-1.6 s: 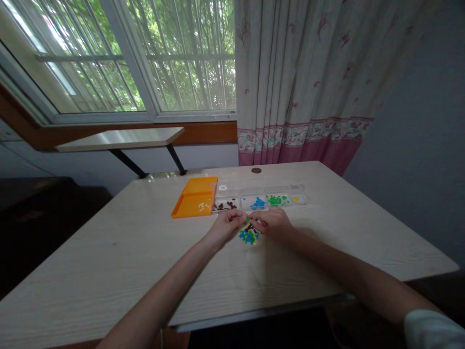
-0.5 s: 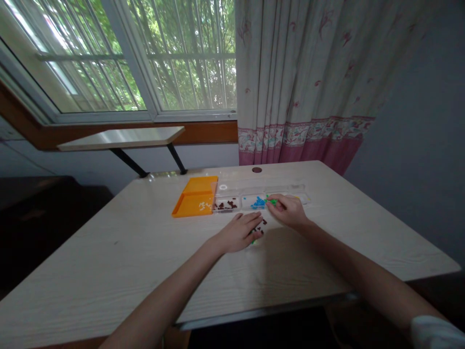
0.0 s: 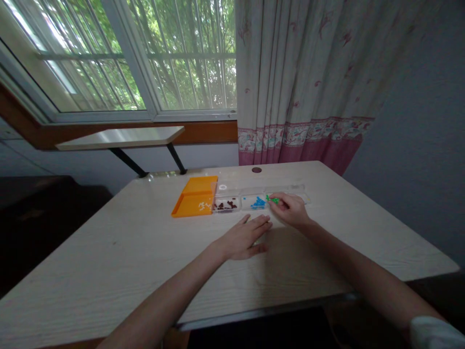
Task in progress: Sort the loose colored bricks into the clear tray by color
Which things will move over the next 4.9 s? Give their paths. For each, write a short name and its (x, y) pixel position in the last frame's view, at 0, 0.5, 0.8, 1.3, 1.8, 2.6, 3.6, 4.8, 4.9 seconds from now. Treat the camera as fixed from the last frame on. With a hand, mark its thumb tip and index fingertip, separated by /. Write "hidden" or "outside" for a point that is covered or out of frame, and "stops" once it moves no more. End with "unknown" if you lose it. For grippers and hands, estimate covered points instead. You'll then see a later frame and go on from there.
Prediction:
small green brick: (270, 197) (278, 197) (281, 196) hidden hidden hidden hidden hidden hidden
small brown brick: hidden hidden hidden hidden hidden hidden (252, 221) (223, 200) (221, 201)
left hand: (267, 249)/(273, 226) (264, 248)/(269, 235) (259, 238)/(264, 229) (249, 229)/(254, 224) (249, 228)/(253, 221) (248, 229)/(254, 225) (250, 223)/(251, 221) (223, 203)/(222, 201) (220, 202)/(220, 201)
right hand: (271, 201)/(270, 199) (278, 200)/(277, 196) (281, 198)/(280, 194) (280, 196)/(279, 194) (264, 216)/(261, 215) (258, 227)/(256, 226) (255, 222)/(254, 221) (263, 231)/(260, 230) (263, 231)/(260, 230)

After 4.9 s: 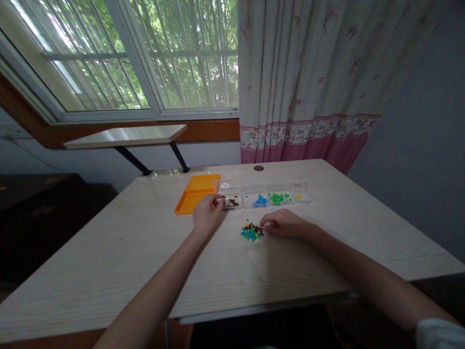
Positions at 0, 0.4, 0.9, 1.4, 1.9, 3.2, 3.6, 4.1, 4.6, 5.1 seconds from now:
small brown brick: hidden hidden hidden (256, 223) (253, 218) (236, 202) (224, 199) hidden hidden hidden
left hand: (223, 199)/(222, 198) (233, 207)/(232, 207) (252, 228)/(253, 226) (252, 225)/(252, 224) (249, 220)/(250, 220) (233, 205)/(233, 204) (223, 201)/(221, 202) (247, 220)/(246, 221) (251, 227)/(254, 226) (252, 227)/(255, 226)

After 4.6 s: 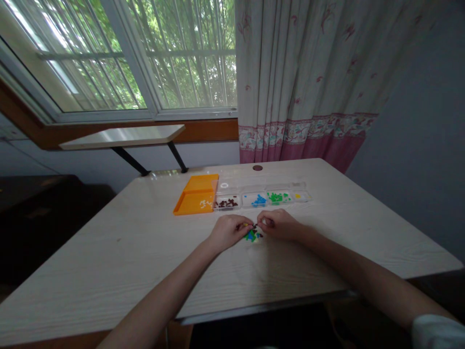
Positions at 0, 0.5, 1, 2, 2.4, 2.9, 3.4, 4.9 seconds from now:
small brown brick: (255, 226) (255, 225) (244, 211) (239, 206) (228, 199) hidden hidden hidden
left hand: (250, 227)/(253, 226) (251, 227)/(254, 226) (241, 213)/(243, 213) (237, 211)/(237, 208) (227, 202)/(227, 202) (239, 211)/(239, 212) (255, 227)/(255, 229) (251, 222)/(253, 222)

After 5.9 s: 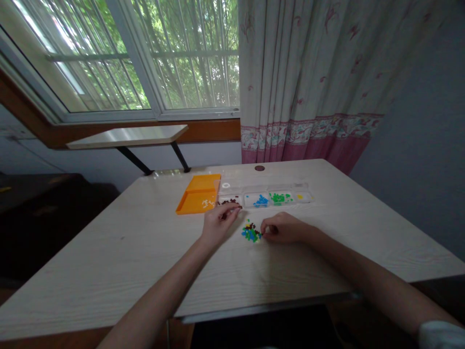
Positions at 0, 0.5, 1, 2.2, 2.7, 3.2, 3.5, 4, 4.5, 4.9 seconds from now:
small brown brick: (240, 207) (230, 201) (222, 200) hidden hidden hidden hidden hidden hidden hidden
small brown brick: hidden hidden hidden (254, 219) (244, 208) (241, 206) (242, 206) (232, 199) hidden hidden
left hand: (238, 210)/(239, 208) (230, 204)/(230, 203) (223, 201)/(222, 200) (251, 223)/(253, 220) (242, 212)/(242, 208) (240, 211)/(240, 207) (239, 210)/(239, 206) (230, 202)/(229, 200) (248, 220)/(251, 214) (254, 222)/(256, 219)
right hand: (269, 236)/(263, 235) (269, 234)/(264, 232) (269, 233)/(264, 233) (260, 222)/(258, 221) (265, 231)/(260, 230) (265, 231)/(261, 231) (264, 231)/(261, 230) (263, 229)/(261, 229) (256, 218)/(259, 222) (255, 219)/(257, 223)

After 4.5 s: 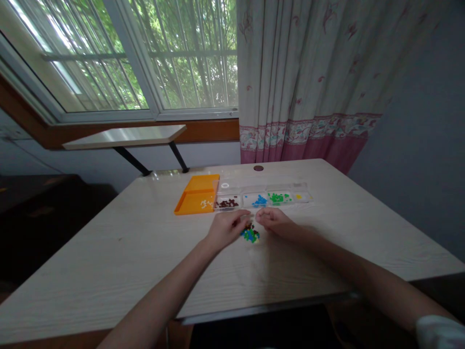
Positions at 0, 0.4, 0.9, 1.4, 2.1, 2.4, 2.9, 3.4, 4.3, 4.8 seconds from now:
small white brick: (255, 215) (255, 217) (254, 217) (254, 217) (237, 206) (237, 206) (233, 203) (203, 199) hidden hidden
left hand: (247, 220)/(249, 214) (252, 223)/(255, 219) (252, 223)/(253, 220) (251, 221)/(252, 221) (236, 210)/(236, 207) (235, 210)/(236, 207) (231, 207)/(232, 205) (201, 199)/(200, 199) (251, 227)/(253, 225) (249, 226)/(252, 225)
right hand: (255, 219)/(258, 223) (254, 219)/(256, 223) (254, 219)/(255, 222) (253, 218)/(255, 223) (266, 235)/(259, 234) (267, 235)/(261, 233) (266, 234)/(261, 231) (266, 234)/(261, 233) (257, 225)/(255, 224) (258, 225)/(255, 223)

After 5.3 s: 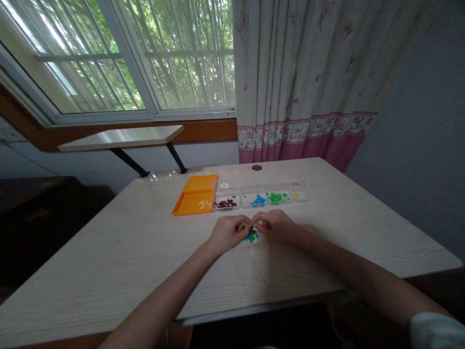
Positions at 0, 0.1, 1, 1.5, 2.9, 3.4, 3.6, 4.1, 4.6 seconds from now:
small green brick: (253, 225) (253, 224) (267, 205) (268, 200) hidden hidden hidden hidden hidden
right hand: (257, 225)/(254, 224) (257, 225)/(254, 223) (269, 207)/(268, 206) (271, 203)/(270, 202) (260, 216)/(259, 216) (253, 222)/(252, 224) (252, 222)/(252, 224) stops

